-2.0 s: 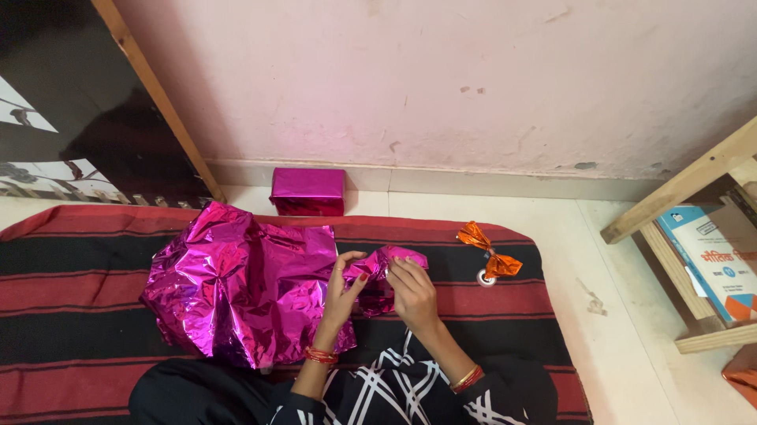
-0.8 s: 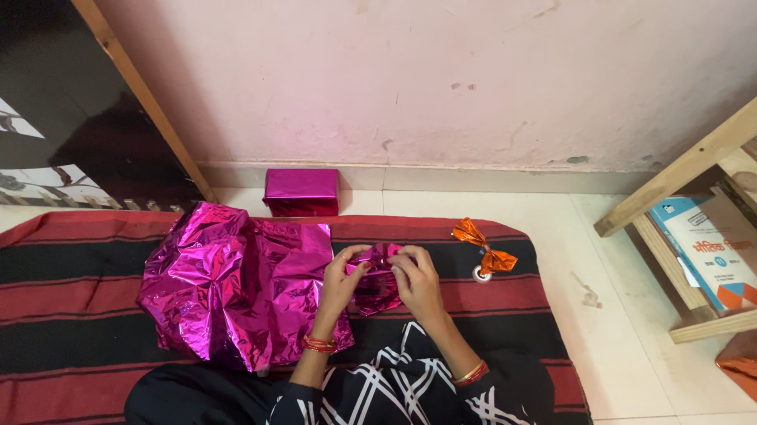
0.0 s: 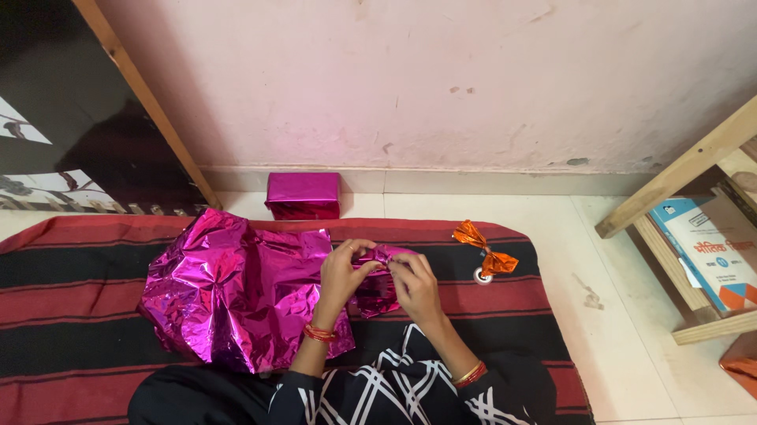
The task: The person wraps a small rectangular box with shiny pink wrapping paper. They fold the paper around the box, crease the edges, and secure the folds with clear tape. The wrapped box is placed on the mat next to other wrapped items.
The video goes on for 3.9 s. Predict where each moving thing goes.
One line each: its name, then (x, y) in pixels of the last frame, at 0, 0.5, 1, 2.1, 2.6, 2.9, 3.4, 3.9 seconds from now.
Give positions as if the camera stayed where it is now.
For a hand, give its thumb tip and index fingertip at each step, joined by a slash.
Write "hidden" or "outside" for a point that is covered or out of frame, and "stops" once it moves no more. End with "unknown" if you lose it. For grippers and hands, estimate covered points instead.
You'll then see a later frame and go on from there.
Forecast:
left hand: (381, 264)/(371, 245) (386, 275)/(374, 247) (381, 269)/(374, 259) (381, 275)/(381, 264) (379, 276)/(379, 265) (380, 275)/(380, 264) (381, 275)/(381, 262) (382, 274)/(381, 258)

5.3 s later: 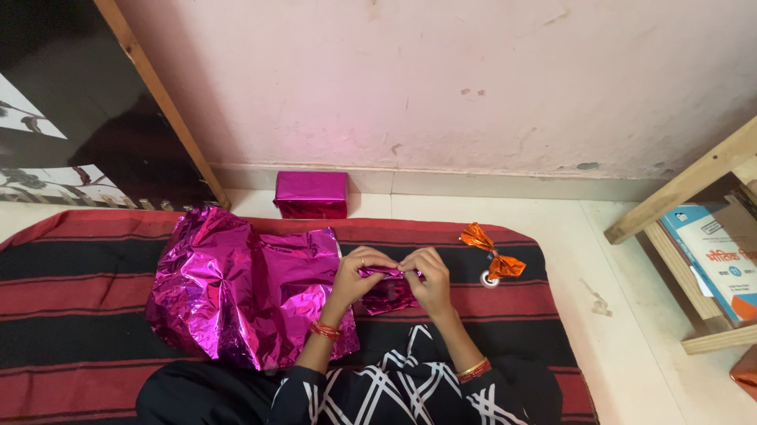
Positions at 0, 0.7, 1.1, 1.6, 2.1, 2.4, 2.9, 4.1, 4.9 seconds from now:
flat box in shiny pink wrapping paper: (389, 288) (388, 283) (388, 283) (390, 280) (388, 277) (389, 277) (392, 277) (395, 273) (399, 279)
left hand: (386, 273)/(393, 263) (376, 271)/(384, 262) (380, 269)/(383, 261) (383, 266)/(391, 254) (388, 256)/(385, 246) (388, 257)/(392, 235) (391, 257)/(391, 240) (387, 258)/(393, 239) (392, 265)/(387, 246)
right hand: (406, 269)/(406, 269) (405, 270)/(401, 268) (397, 270)/(399, 266) (401, 269)/(398, 260) (407, 265)/(400, 263) (407, 266)/(401, 263) (411, 261)/(406, 257) (391, 278)/(389, 283) (427, 259)/(431, 254)

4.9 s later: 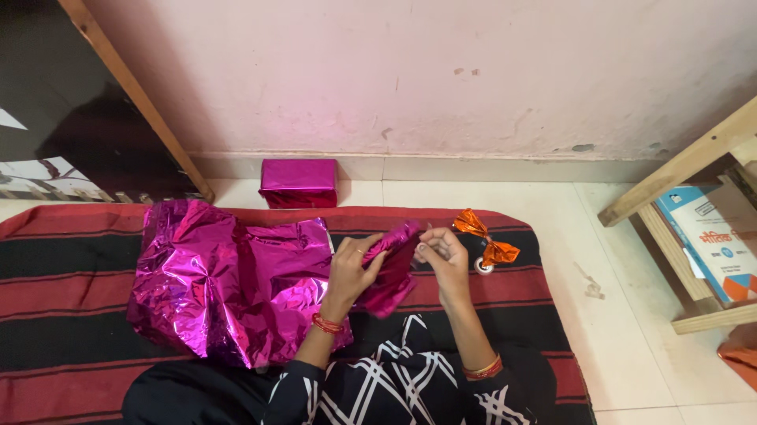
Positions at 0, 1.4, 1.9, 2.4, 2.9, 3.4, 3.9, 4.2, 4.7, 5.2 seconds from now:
flat box in shiny pink wrapping paper: (392, 267) (395, 286) (396, 287) (395, 283) (396, 282) (399, 284) (397, 281) (397, 281) (401, 281) (404, 280)
left hand: (384, 252)/(379, 234) (399, 286)/(386, 263) (398, 290)/(393, 272) (396, 291)/(384, 262) (398, 287)/(382, 267) (401, 290)/(397, 274) stops
right hand: (420, 245)/(424, 240) (403, 257)/(401, 252) (403, 265)/(402, 260) (398, 269)/(397, 265) (405, 269)/(397, 259) (407, 267)/(406, 264) (411, 270)/(402, 259) (407, 270)/(399, 259) (418, 267)/(411, 257) (418, 279)/(409, 271)

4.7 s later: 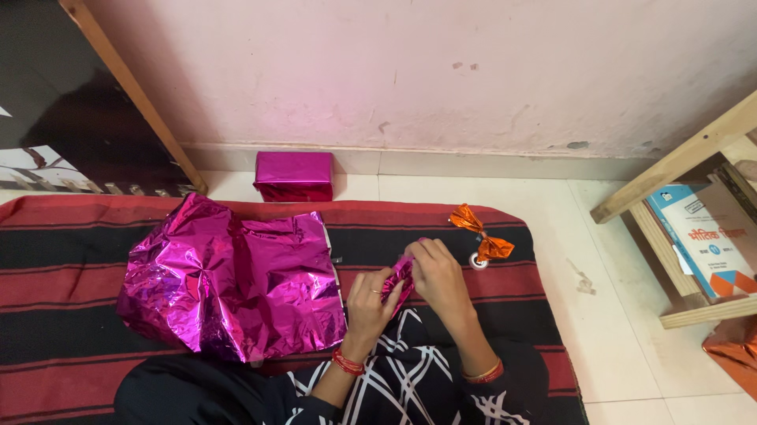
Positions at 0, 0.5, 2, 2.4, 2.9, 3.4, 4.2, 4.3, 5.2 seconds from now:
right hand: (416, 263)/(410, 253) (416, 275)/(407, 267) (402, 269)/(400, 263) (405, 266)/(403, 258) (402, 270)/(400, 269) (404, 272)/(399, 265) (401, 276)/(396, 259) (401, 276)/(396, 260) (409, 280)/(397, 268)

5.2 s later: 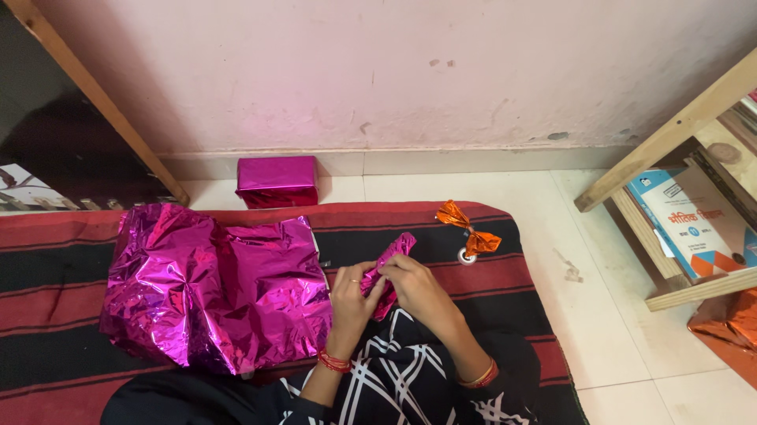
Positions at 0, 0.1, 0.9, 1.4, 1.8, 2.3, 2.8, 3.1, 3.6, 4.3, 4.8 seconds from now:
flat box in shiny pink wrapping paper: (384, 274) (384, 274) (382, 281) (379, 281) (379, 281) (380, 279) (383, 275) (385, 274) (384, 271) (375, 265) (372, 246)
left hand: (383, 279)/(373, 266) (384, 279)/(369, 263) (385, 282)/(367, 265) (384, 283)/(367, 263) (383, 283)/(368, 263) (380, 284)/(368, 269) (382, 281)/(369, 268) (384, 280)/(372, 268) (380, 274)/(369, 261) (376, 257)/(361, 249) (315, 250)/(313, 252)
right hand: (393, 280)/(380, 269) (395, 280)/(382, 268) (401, 264)/(384, 244) (385, 271)/(372, 254) (383, 276)/(366, 257) (378, 281)/(368, 259) (385, 279)/(386, 264) (396, 270)/(393, 265) (398, 284)/(389, 269) (386, 276)/(379, 264) (416, 256)/(427, 242)

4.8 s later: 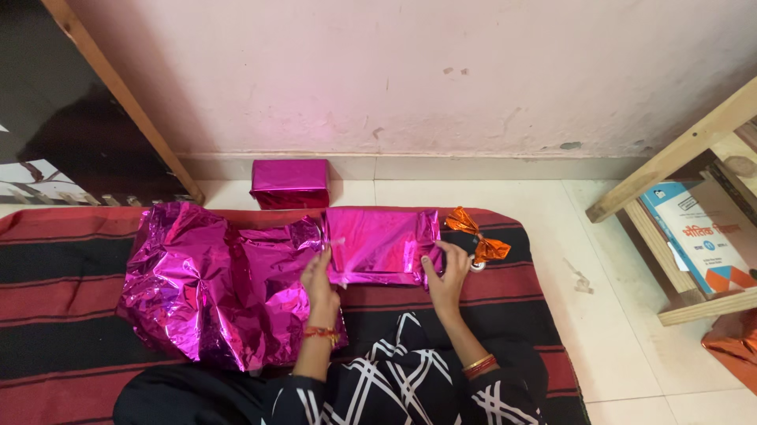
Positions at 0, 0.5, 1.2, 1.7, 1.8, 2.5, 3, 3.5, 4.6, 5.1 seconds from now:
flat box in shiny pink wrapping paper: (382, 247) (371, 241) (388, 247) (389, 247) (386, 242) (378, 267) (384, 270) (389, 287) (375, 264) (378, 267)
left hand: (326, 249)/(324, 251) (380, 284)/(364, 271) (415, 318)/(408, 310) (404, 299)/(395, 289) (402, 295)/(391, 284) (352, 275)/(340, 253) (354, 279)/(351, 259) (354, 289)/(362, 273) (350, 282)/(342, 264) (349, 284)/(344, 265)
right hand: (426, 259)/(438, 244) (401, 270)/(402, 265) (408, 269)/(408, 267) (408, 268)/(408, 266) (408, 269)/(407, 264) (396, 288)/(397, 263) (421, 231)/(420, 222) (375, 288)/(367, 270) (392, 287)/(386, 256) (412, 262)/(410, 251)

